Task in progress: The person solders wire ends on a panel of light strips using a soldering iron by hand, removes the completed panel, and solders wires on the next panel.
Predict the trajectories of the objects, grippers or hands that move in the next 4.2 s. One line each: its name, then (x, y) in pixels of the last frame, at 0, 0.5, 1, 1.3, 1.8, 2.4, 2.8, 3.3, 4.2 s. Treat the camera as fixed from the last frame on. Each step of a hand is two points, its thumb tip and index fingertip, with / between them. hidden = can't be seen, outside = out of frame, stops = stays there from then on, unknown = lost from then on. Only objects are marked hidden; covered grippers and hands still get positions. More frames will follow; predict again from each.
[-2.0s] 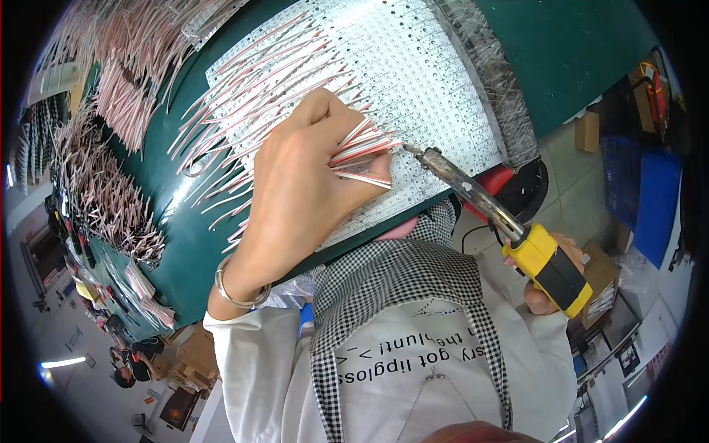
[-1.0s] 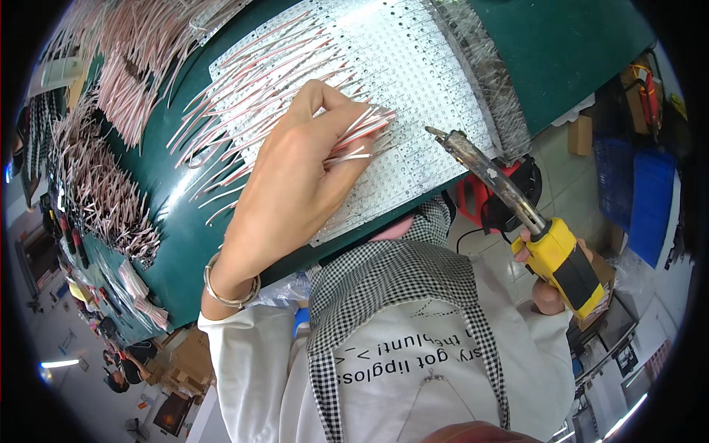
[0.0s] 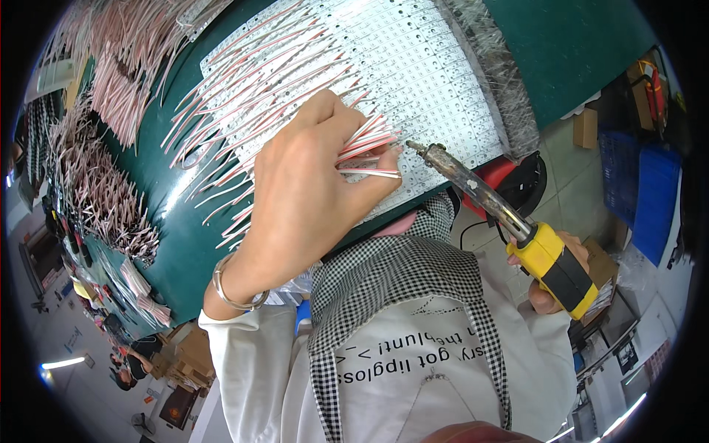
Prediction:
yellow and black soldering gun: (528, 237) (524, 237) (533, 241) (524, 242) (537, 247) (535, 248) (523, 247) (530, 253) (564, 252)
bunch of red and white wires: (361, 146) (366, 145) (366, 145) (366, 150) (365, 152) (371, 162) stops
left hand: (384, 156)/(343, 150) (379, 155)/(344, 146) (379, 157)/(344, 149) (383, 157)/(346, 153) (384, 156)/(346, 153) (387, 171)/(362, 160) (383, 173)/(356, 162) (386, 174)/(345, 164) (382, 168)/(356, 154)
right hand: (534, 295)/(520, 249) (533, 296)/(519, 252) (537, 300)/(525, 252) (530, 301)/(523, 256) (535, 304)/(522, 258) (539, 308)/(522, 259) (530, 304)/(520, 260) (536, 305)/(524, 262) (530, 304)/(550, 261)

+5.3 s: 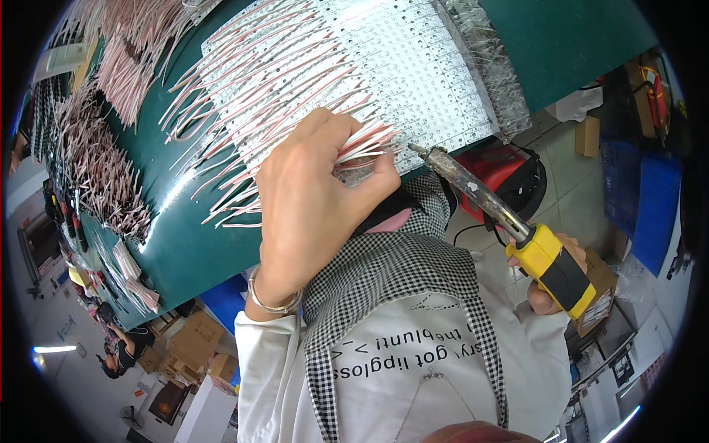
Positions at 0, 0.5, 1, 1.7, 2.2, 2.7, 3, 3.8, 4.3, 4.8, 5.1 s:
yellow and black soldering gun: (526, 238) (518, 240) (525, 246) (532, 249) (560, 230) (566, 248) (547, 241) (541, 240) (545, 245) (549, 255) (563, 259)
bunch of red and white wires: (359, 146) (361, 149) (360, 153) (359, 155) (270, 102) (430, 112) (436, 108) (436, 110) (437, 117) stops
left hand: (375, 158)/(352, 144) (374, 162)/(350, 150) (376, 166)/(354, 154) (377, 166)/(356, 155) (299, 108)/(312, 83) (441, 130)/(422, 114) (445, 123)/(423, 114) (439, 123)/(415, 123) (442, 137)/(416, 124) unknown
right hand: (530, 295)/(520, 251) (516, 296)/(519, 248) (527, 296)/(519, 256) (530, 287)/(522, 256) (537, 285)/(544, 249) (544, 293)/(543, 269) (526, 296)/(534, 254) (515, 295)/(531, 250) (523, 300)/(534, 255) (516, 305)/(531, 259) (532, 314)/(535, 270)

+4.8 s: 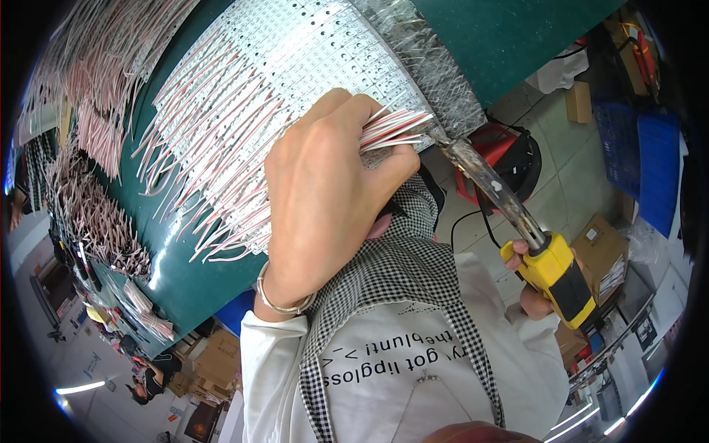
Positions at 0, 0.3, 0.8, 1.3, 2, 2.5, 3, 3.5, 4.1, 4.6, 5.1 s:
yellow and black soldering gun: (541, 245) (556, 248) (581, 244) (532, 243) (537, 242) (530, 241) (541, 244) (540, 235) (529, 233) (539, 242) (528, 238)
bunch of red and white wires: (384, 127) (385, 127) (336, 100) (368, 120) (366, 118) (370, 126) (369, 125) (358, 116) stops
right hand: (508, 301)/(522, 250) (526, 310)/(527, 261) (552, 313)/(543, 269) (511, 304)/(525, 261) (506, 308)/(522, 252) (509, 308)/(524, 254) (507, 310)/(525, 257) (513, 308)/(531, 247) (503, 312)/(525, 245) stops

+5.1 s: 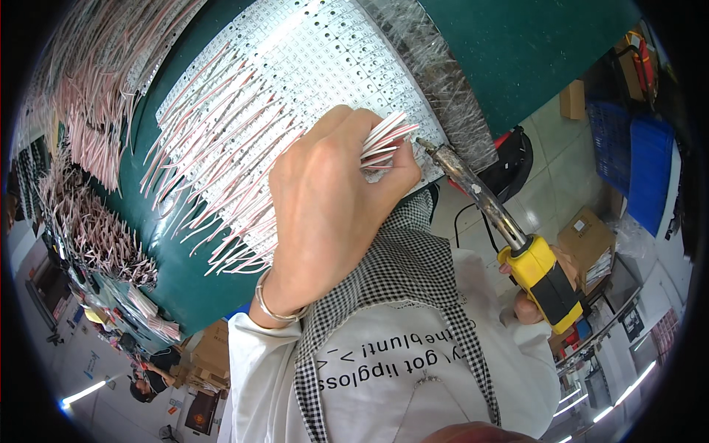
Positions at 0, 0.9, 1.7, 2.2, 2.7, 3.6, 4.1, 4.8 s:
yellow and black soldering gun: (522, 246) (549, 240) (519, 230) (526, 237) (520, 236) (542, 236) (526, 229) (526, 229)
bunch of red and white wires: (380, 141) (362, 133) (370, 125) (368, 125) (373, 130) (355, 131) stops
left hand: (398, 153)/(370, 145) (382, 149)/(363, 135) (390, 150)/(356, 137) (389, 151)/(364, 131) (391, 157)/(378, 134) (380, 143)/(363, 126) (365, 139)/(351, 130) (364, 138)/(350, 129)
right hand: (494, 310)/(519, 254) (513, 299)/(534, 261) (493, 303)/(516, 241) (501, 308)/(521, 246) (493, 298)/(519, 241) (511, 300)/(527, 241) (498, 306)/(520, 234) (498, 301)/(522, 233)

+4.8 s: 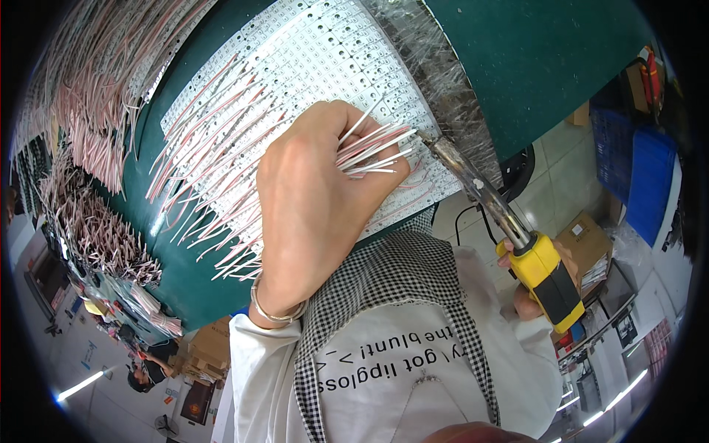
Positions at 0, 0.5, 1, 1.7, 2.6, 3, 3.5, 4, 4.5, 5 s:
yellow and black soldering gun: (525, 244) (528, 243) (521, 245) (563, 251) (530, 230) (528, 231) (521, 230) (531, 240) (520, 241) (538, 245)
bunch of red and white wires: (364, 148) (364, 149) (370, 153) (344, 134) (361, 127) (361, 128) (360, 130) stops
left hand: (374, 155)/(360, 145) (373, 157)/(358, 147) (382, 157)/(364, 147) (360, 132)/(345, 133) (382, 141)/(355, 135) (383, 142)/(352, 136) (383, 143)/(352, 139) (370, 139)/(361, 127) (377, 144)/(364, 131) (383, 150)/(369, 131)
right hand: (494, 311)/(520, 246) (494, 318)/(517, 247) (493, 317)/(518, 249) (530, 314)/(533, 268) (508, 297)/(524, 237) (503, 302)/(521, 239) (516, 295)/(514, 242) (497, 312)/(520, 240) (490, 313)/(517, 243) (498, 310)/(519, 248)

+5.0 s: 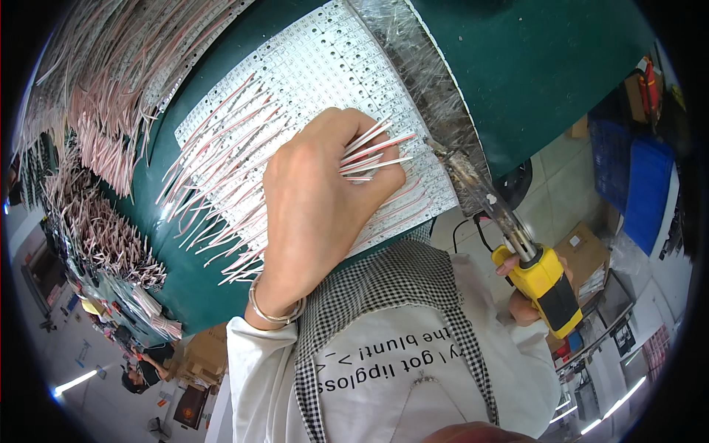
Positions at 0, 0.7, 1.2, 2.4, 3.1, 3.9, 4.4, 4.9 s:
yellow and black soldering gun: (531, 257) (520, 234) (522, 235) (513, 243) (554, 231) (581, 201) (517, 197) (503, 203)
bunch of red and white wires: (364, 153) (348, 132) (358, 133) (363, 138) (142, 79) (289, 67) (348, 102) (352, 108)
left hand: (386, 168)/(374, 150) (375, 141)/(353, 133) (377, 139)/(355, 132) (383, 148)/(369, 133) (174, 52)/(218, 71) (317, 57)/(328, 53) (366, 120)/(345, 121) (371, 125)/(348, 116)
right hand: (491, 318)/(513, 260) (504, 303)/(512, 243) (499, 300)/(515, 246) (481, 312)/(508, 249) (537, 296)/(531, 232) (565, 280)/(549, 228) (511, 264)/(511, 221) (491, 272)/(509, 215)

